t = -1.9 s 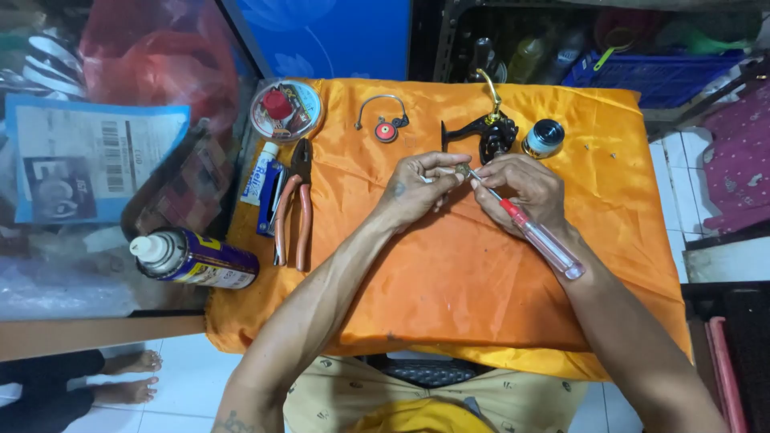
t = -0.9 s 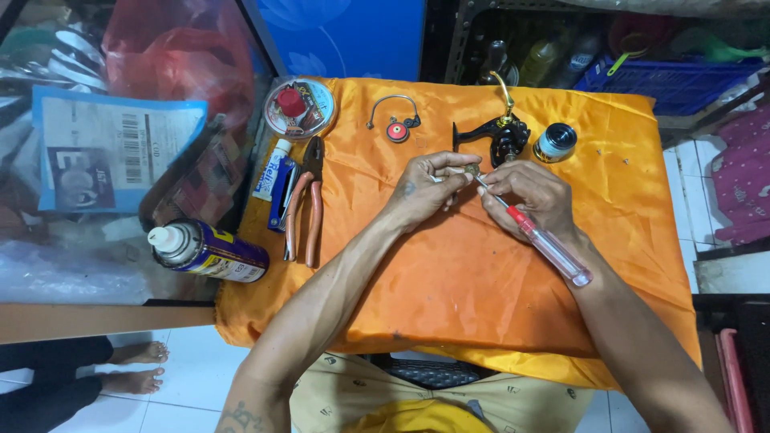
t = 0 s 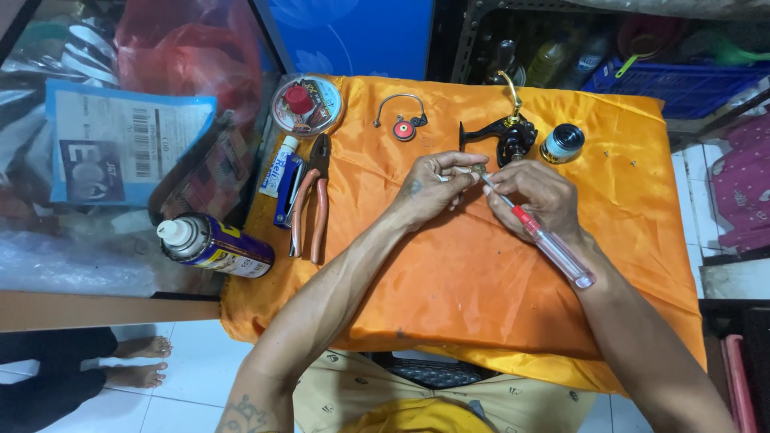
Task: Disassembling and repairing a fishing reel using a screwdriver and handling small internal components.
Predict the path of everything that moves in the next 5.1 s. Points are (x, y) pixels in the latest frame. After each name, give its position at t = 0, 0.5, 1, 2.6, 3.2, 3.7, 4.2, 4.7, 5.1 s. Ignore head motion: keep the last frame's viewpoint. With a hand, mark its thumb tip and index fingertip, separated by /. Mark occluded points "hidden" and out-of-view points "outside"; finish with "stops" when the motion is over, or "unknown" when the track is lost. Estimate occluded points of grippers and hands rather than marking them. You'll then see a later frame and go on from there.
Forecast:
screwdriver with red and clear handle: (535, 230) (535, 235) (558, 266) (536, 232) stops
right hand: (490, 192)/(501, 193) (490, 192)/(491, 159) (490, 214)/(477, 177) (489, 193)/(498, 193) stops

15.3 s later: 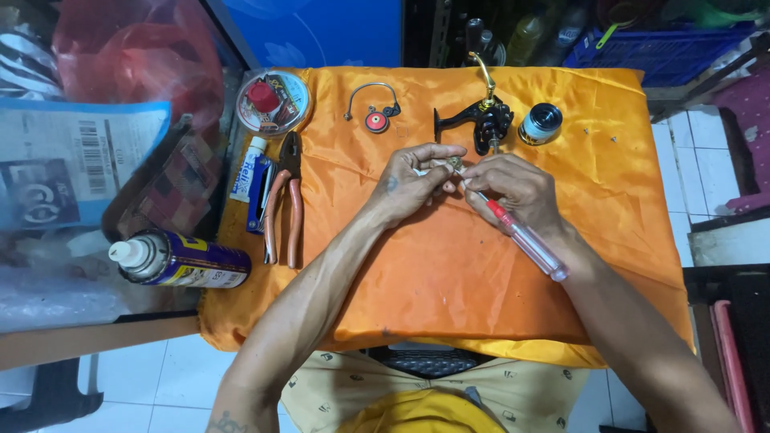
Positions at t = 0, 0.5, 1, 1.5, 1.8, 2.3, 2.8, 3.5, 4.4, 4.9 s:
screwdriver with red and clear handle: (511, 225) (522, 215) (531, 211) (533, 213) (532, 215) (525, 220) (529, 220) (527, 214) (523, 221) (529, 217)

